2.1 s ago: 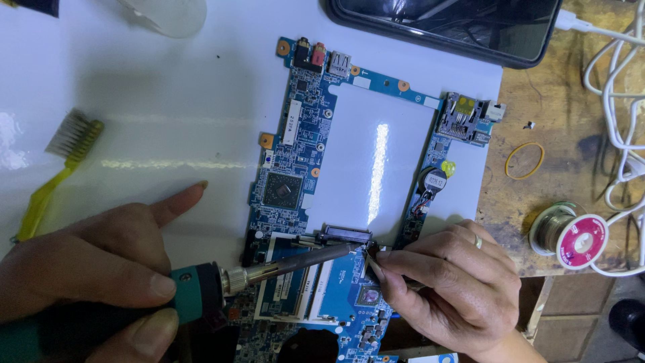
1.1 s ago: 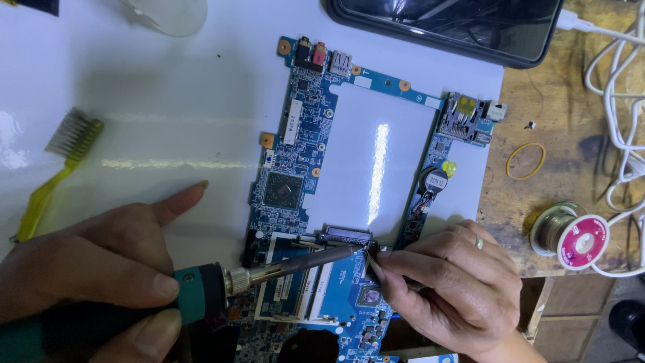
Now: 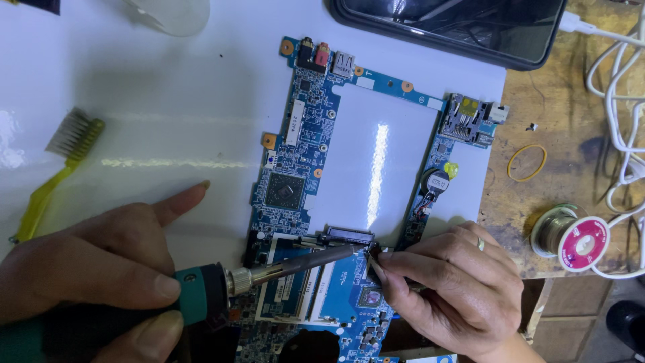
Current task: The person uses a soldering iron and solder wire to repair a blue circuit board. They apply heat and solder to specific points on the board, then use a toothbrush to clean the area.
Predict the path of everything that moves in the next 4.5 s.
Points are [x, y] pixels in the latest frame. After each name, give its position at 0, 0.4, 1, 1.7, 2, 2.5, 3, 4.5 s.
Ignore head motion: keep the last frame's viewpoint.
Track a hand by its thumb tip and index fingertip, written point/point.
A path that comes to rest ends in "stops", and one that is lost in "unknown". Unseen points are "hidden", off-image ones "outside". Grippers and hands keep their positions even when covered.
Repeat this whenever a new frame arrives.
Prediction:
left hand: [187, 282]/[159, 275] [187, 287]/[159, 275] [188, 286]/[160, 277] [182, 285]/[156, 272] [180, 303]/[154, 283] [178, 292]/[152, 273] stops

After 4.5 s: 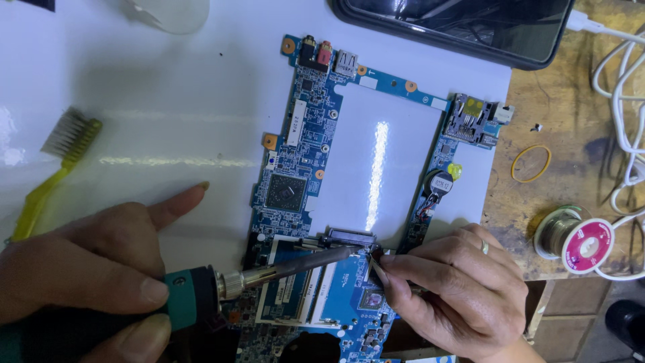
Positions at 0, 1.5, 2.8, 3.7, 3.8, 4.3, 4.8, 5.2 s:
teal-handled soldering iron: [181, 298] [176, 292] [143, 273] hidden hidden hidden hidden hidden
left hand: [174, 292]/[149, 274] [166, 291]/[142, 273] [91, 301]/[87, 260] unknown
right hand: [382, 269]/[393, 256] [382, 270]/[394, 258] [387, 266]/[412, 255] [406, 263]/[422, 259] [405, 262]/[420, 256] [406, 270]/[422, 266] [413, 274]/[424, 273] [419, 271]/[424, 268]

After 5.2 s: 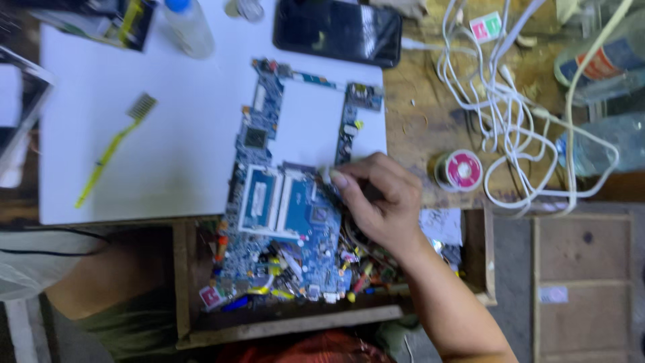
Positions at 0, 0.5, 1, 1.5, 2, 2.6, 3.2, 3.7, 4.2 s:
clear squeeze bottle with blue nozzle: [188, 25] [188, 25] [188, 25] [188, 25] [205, 78] [234, 167] [238, 169] [222, 168] [189, 9]
left hand: [50, 164]/[34, 135] [54, 184]/[39, 148] [41, 169]/[25, 126] [206, 54]/outside [220, 97]/[187, 54] [222, 186]/[230, 148] [226, 184]/[234, 150] [216, 182]/[220, 140] [220, 36]/outside
right hand: [340, 176]/[343, 173] [352, 187]/[362, 171] [339, 189]/[341, 177] [379, 167]/[382, 158] [357, 170]/[358, 157] stops

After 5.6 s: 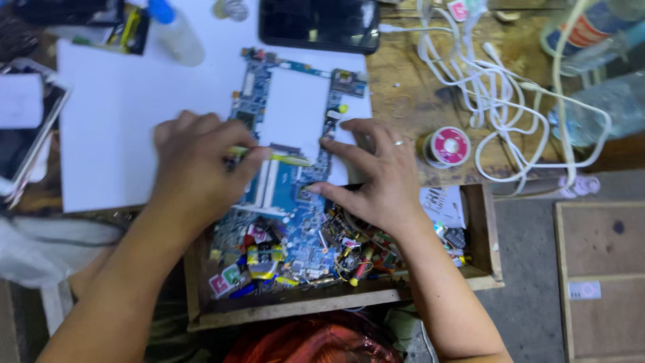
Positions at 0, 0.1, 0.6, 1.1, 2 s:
yellow toothbrush: [254, 153] [242, 149] [256, 151] [254, 154] [240, 140]
left hand: [266, 155]/[248, 151] [250, 150]/[231, 147] [263, 150]/[244, 146] [265, 152]/[246, 147] [251, 143]/[233, 139]

